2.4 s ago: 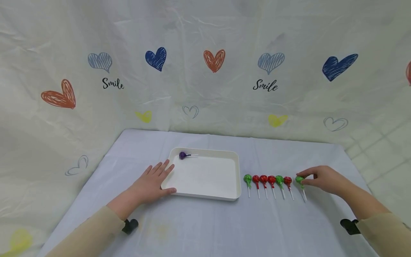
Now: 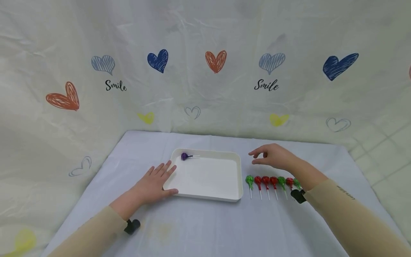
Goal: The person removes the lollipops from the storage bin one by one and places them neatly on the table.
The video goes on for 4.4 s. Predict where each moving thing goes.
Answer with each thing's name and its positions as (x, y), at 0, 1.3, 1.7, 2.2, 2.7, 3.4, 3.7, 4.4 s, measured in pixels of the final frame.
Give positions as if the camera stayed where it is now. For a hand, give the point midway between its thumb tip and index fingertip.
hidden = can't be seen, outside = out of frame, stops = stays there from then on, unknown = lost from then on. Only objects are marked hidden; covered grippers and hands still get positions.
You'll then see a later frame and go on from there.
purple lollipop: (186, 156) (186, 156) (186, 156) (187, 156) (187, 156) (197, 162) (203, 166) (205, 167)
right hand: (257, 161) (204, 158) (199, 160) (201, 159) (200, 159) (211, 164) (218, 169) (219, 164)

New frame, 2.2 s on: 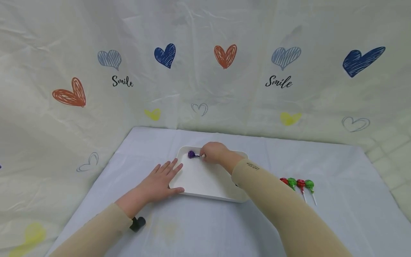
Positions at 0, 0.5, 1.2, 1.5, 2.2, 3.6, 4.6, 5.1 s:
purple lollipop: (193, 155) (193, 155) (203, 161) (210, 166) (212, 166) (213, 168) (221, 164) (240, 160)
right hand: (208, 158) (207, 158) (218, 164) (225, 169) (226, 164) (217, 169) (224, 165) (244, 161)

